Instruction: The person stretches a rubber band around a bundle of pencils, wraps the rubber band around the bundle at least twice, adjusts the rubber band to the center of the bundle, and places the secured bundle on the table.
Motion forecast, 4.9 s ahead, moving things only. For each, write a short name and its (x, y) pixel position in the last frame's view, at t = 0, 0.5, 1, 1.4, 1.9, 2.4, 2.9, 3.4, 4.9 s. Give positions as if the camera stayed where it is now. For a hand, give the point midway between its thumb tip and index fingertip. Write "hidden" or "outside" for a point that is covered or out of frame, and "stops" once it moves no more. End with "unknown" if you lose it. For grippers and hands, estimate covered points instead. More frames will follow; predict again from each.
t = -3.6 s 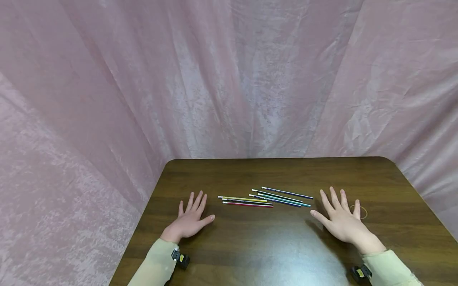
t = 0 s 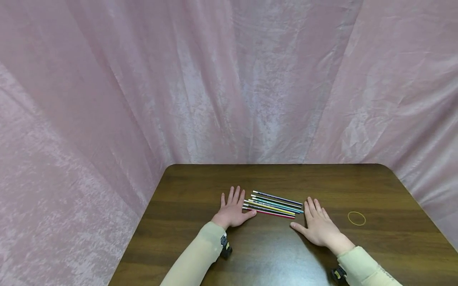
left hand: (248, 200) (251, 198) (254, 200) (255, 199) (256, 200) (257, 202) (255, 201) (254, 201) (264, 198)

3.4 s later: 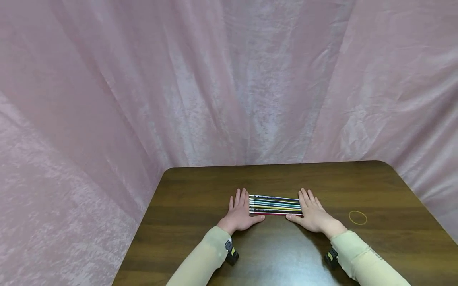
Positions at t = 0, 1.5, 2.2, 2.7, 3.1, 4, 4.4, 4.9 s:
left hand: (253, 203) (263, 200) (266, 203) (267, 203) (267, 206) (267, 211) stops
right hand: (290, 202) (287, 200) (279, 203) (280, 206) (281, 207) (282, 211) stops

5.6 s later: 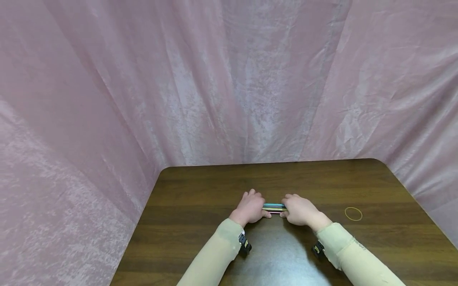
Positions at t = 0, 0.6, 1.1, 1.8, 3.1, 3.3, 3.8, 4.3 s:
bundle of colored pencils: (274, 208) (274, 202) (274, 199) (273, 198) stops
left hand: (264, 213) (266, 204) (260, 197) (261, 202) (254, 196) stops
right hand: (280, 212) (281, 206) (281, 200) (281, 198) (285, 201) stops

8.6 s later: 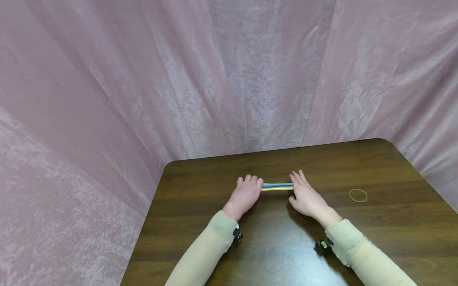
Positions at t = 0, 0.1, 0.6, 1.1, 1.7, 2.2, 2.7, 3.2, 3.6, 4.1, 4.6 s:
bundle of colored pencils: (270, 187) (270, 187) (271, 187) (269, 188) (264, 186) (260, 186) stops
yellow rubber band: (359, 195) (359, 195) (359, 195) (359, 195) (359, 195) (359, 195) (357, 195) (357, 196) (347, 192) (317, 188) (291, 186)
right hand: (289, 185) (290, 185) (290, 189) (290, 189) (325, 182) (350, 192) (355, 202) (357, 202) (345, 194) (318, 185) (291, 183)

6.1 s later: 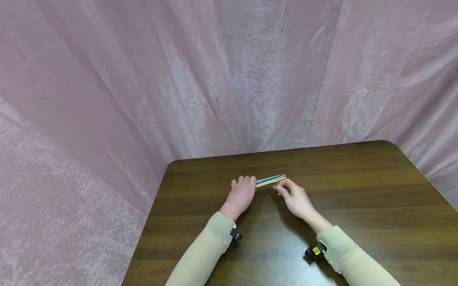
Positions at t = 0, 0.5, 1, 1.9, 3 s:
yellow rubber band: (277, 184) (272, 186) (260, 192) (268, 187) (269, 187)
right hand: (276, 187) (266, 191) (260, 209) (275, 172) (266, 188)

